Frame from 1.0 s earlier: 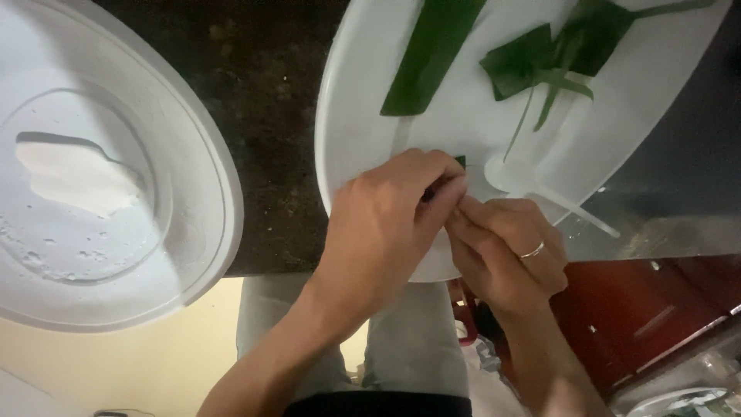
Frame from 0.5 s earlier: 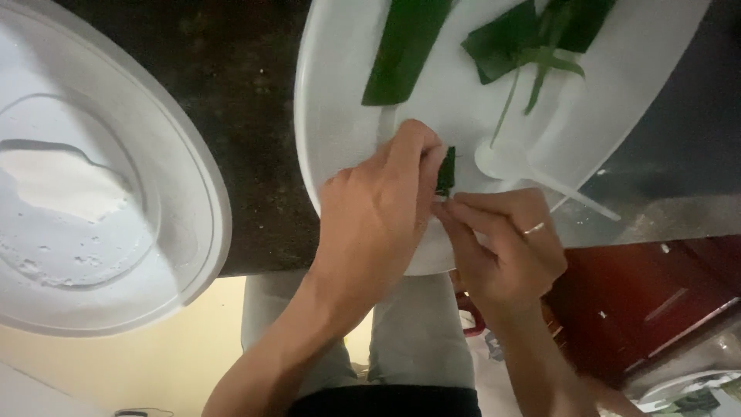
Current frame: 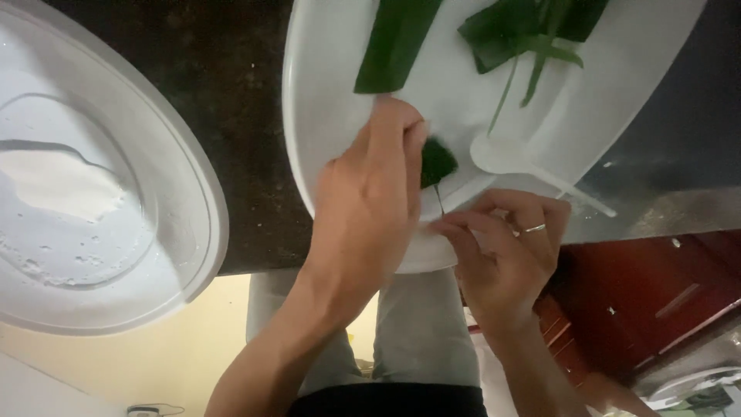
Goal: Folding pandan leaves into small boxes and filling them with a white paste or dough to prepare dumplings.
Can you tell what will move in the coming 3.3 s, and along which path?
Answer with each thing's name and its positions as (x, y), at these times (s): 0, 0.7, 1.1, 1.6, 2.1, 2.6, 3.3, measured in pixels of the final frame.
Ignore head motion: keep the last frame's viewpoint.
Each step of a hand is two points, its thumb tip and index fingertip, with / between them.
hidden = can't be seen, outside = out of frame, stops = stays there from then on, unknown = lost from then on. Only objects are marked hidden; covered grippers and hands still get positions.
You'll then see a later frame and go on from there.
small folded pandan leaf parcel: (433, 162) (433, 170) (433, 170) (434, 175) (440, 205) (422, 214) (426, 218)
left hand: (413, 132)/(409, 153) (418, 103)/(414, 123) (444, 111)/(416, 141) (428, 196)/(426, 186) (432, 195)/(401, 192) (415, 191)/(385, 219) (415, 188)/(389, 216)
right hand: (438, 211)/(445, 221) (443, 224)/(461, 222) (448, 220)/(458, 217) (444, 252)/(461, 244) (431, 284)/(449, 268) (433, 290)/(451, 277) (461, 289)/(463, 284)

